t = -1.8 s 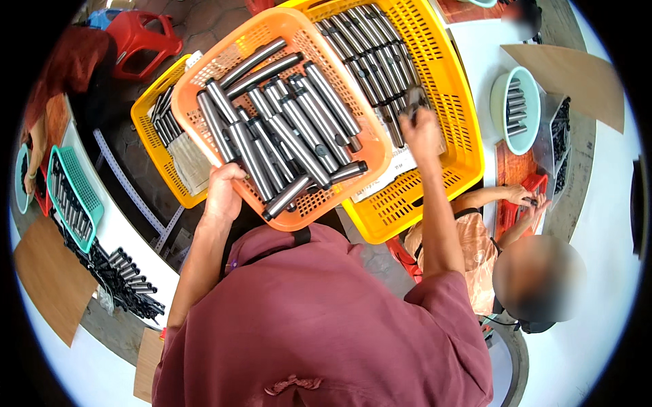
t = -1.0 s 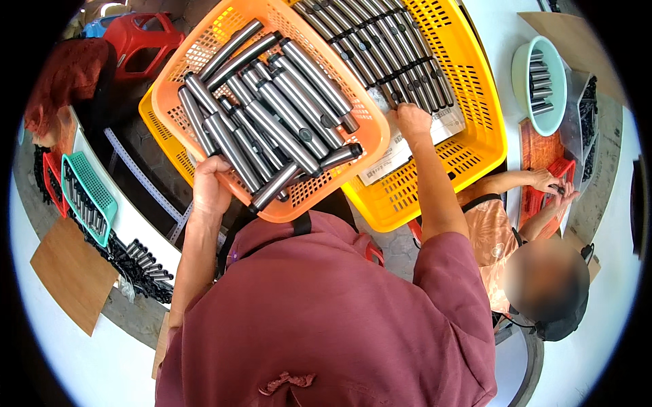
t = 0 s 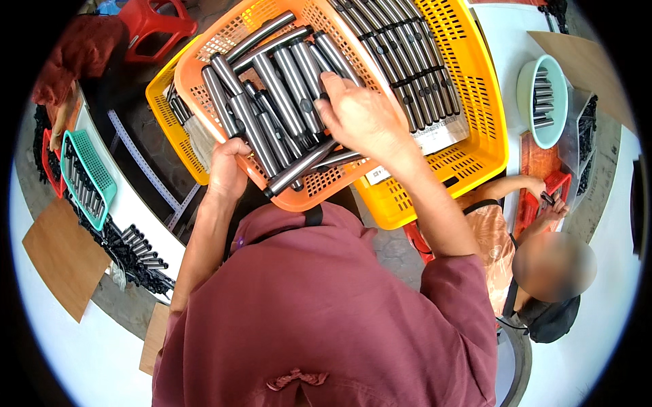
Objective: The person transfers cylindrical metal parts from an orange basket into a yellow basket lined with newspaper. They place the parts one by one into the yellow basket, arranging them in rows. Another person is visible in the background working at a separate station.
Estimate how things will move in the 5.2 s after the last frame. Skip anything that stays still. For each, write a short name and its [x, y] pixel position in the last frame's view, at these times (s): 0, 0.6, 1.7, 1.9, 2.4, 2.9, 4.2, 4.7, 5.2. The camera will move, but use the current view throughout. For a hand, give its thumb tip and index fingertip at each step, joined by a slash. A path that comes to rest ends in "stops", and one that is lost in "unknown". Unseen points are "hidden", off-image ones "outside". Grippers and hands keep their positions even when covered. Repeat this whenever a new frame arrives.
bunch of metal tubes: [314, 79] [302, 82] [392, 113] [389, 115] [390, 113] [386, 114] [392, 115] [392, 117] hidden
left hand: [245, 147]/[255, 127] [247, 147]/[255, 127] [232, 145]/[242, 135] [232, 145]/[242, 137] [227, 148]/[240, 135] [227, 148]/[240, 134] [226, 148]/[240, 132] [234, 146]/[243, 135] [242, 146]/[255, 126]
right hand: [326, 104]/[335, 86] [305, 60]/[294, 62] [386, 126]/[404, 122] [385, 132]/[406, 126] [386, 135]/[400, 130] [384, 134]/[393, 132] [390, 129]/[404, 136] [390, 130]/[406, 135] [368, 33]/[371, 14]

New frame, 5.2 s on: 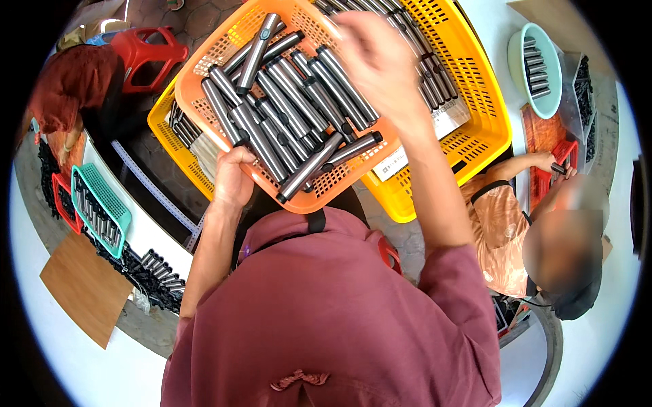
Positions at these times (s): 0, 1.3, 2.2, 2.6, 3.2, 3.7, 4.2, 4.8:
orange plastic basket: [285, 106] [268, 109] [280, 107] [285, 104] [282, 101] [284, 105] [271, 106] [266, 109]
metal tube with black ends: [258, 52] [374, 114] [389, 119] stops
metal tube with black ends: [311, 166] [311, 166] [311, 166] [302, 167] [298, 169] [305, 177] [371, 130] [367, 115]
left hand: [248, 158]/[258, 137] [217, 153]/[227, 143] [231, 151]/[237, 145] [237, 147]/[241, 133] [229, 145]/[241, 130] [229, 143]/[240, 131] [217, 147]/[226, 135] [215, 153]/[226, 138]
right hand: [348, 32]/[348, 12] [381, 134]/[382, 129] [415, 103]/[417, 108] [292, 181]/[287, 174] [282, 192]/[299, 180] [322, 195]/[327, 169] [381, 142]/[382, 136] [370, 126]/[374, 123]

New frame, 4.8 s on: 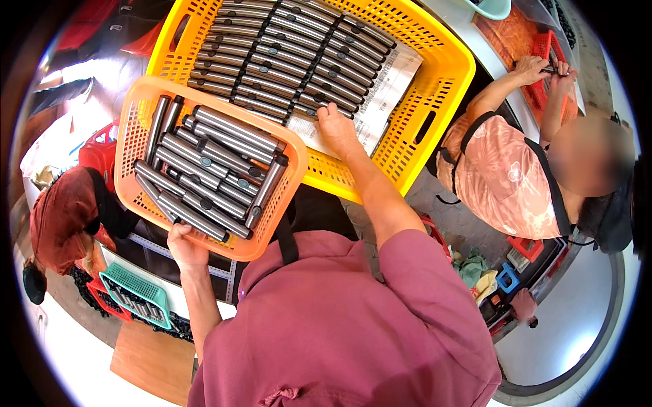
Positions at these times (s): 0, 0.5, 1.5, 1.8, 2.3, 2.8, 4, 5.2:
pair of metal tubes: [218, 212] [218, 212] [191, 200] [357, 88] [306, 121] [312, 125] [320, 131] [320, 131]
metal tube with black ends: hidden hidden hidden hidden [226, 150] [226, 150] [226, 150] [366, 98]
left hand: [185, 227]/[189, 210] [190, 223]/[193, 210] [200, 211]/[195, 187] [191, 208]/[190, 205] [179, 218]/[181, 200] [178, 219]/[179, 206] [189, 212]/[188, 196] [182, 212]/[182, 201]
right hand: [320, 123]/[323, 117] [324, 123]/[333, 115] [158, 195]/[156, 167] [323, 30]/[322, 7] [307, 139]/[304, 128] [331, 135]/[332, 132] [346, 93]/[351, 90] [395, 96]/[395, 98]

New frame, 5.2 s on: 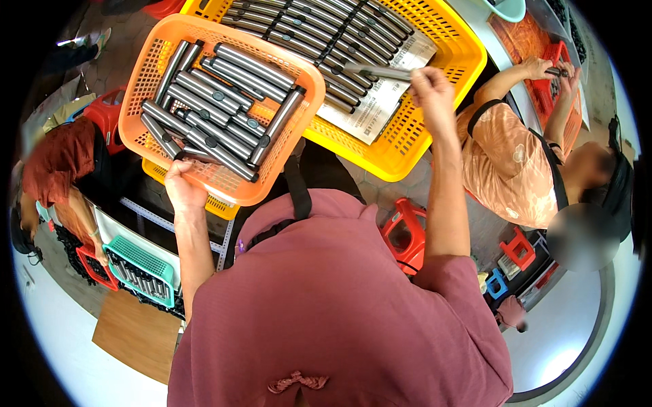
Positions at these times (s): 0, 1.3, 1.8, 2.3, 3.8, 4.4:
metal tube with black ends: [382, 72] [326, 114] [327, 117] [325, 116] [324, 111] [324, 111]
metal tube with black ends: hidden [203, 93] [203, 93] [203, 93] [197, 95] [364, 88]
right hand: [411, 71]/[410, 74] [333, 127]/[343, 127] [338, 120]/[343, 127] [338, 116]/[345, 129] [188, 89]/[187, 80] [374, 76]/[387, 85]

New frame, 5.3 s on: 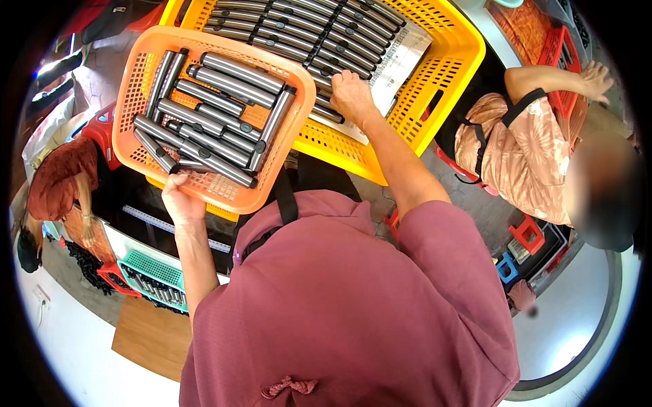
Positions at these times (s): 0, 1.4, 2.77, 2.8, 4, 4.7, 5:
pair of metal tubes: [236, 79] [236, 79] outside outside [406, 49] [406, 45] [402, 41]
left hand: [181, 176]/[183, 162] [183, 171]/[186, 155] [194, 168]/[194, 157] [193, 168]/[194, 155] [187, 181]/[189, 166] stops
right hand: [339, 92]/[339, 85] [347, 66]/[348, 64] [292, 11]/outside [332, 12]/outside [405, 49]/[431, 45] [388, 68]/[405, 47] [390, 56]/[415, 39]

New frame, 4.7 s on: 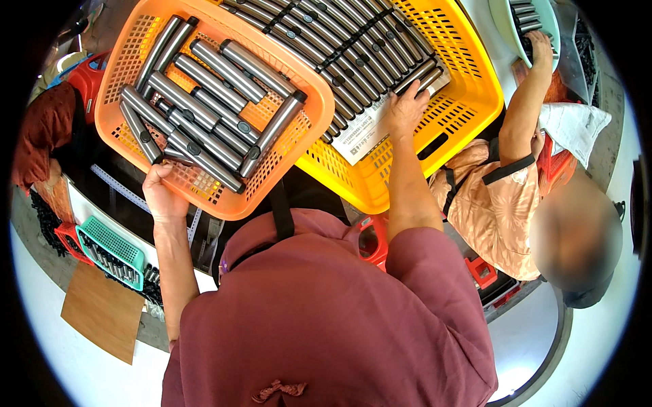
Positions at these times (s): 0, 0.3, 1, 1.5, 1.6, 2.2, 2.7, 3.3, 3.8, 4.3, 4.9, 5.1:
pair of metal tubes: hidden hidden [205, 80] [191, 84] [197, 121] [372, 67] [432, 96] [431, 93] stops
left hand: [166, 168]/[169, 149] [169, 165]/[174, 148] [182, 154]/[183, 131] [183, 151]/[184, 145] [183, 151]/[184, 147] [174, 160]/[180, 139] [169, 167]/[176, 145] [169, 167]/[173, 150] stops
right hand: [394, 95]/[419, 81] [402, 87]/[432, 77] [172, 57]/[165, 49] [167, 97]/[178, 68] [180, 129]/[187, 98] [342, 54]/[386, 23] [431, 82]/[448, 88] [435, 78]/[453, 84] [431, 78]/[448, 84] [430, 84]/[443, 86] [429, 78]/[446, 86] [421, 74]/[443, 79]

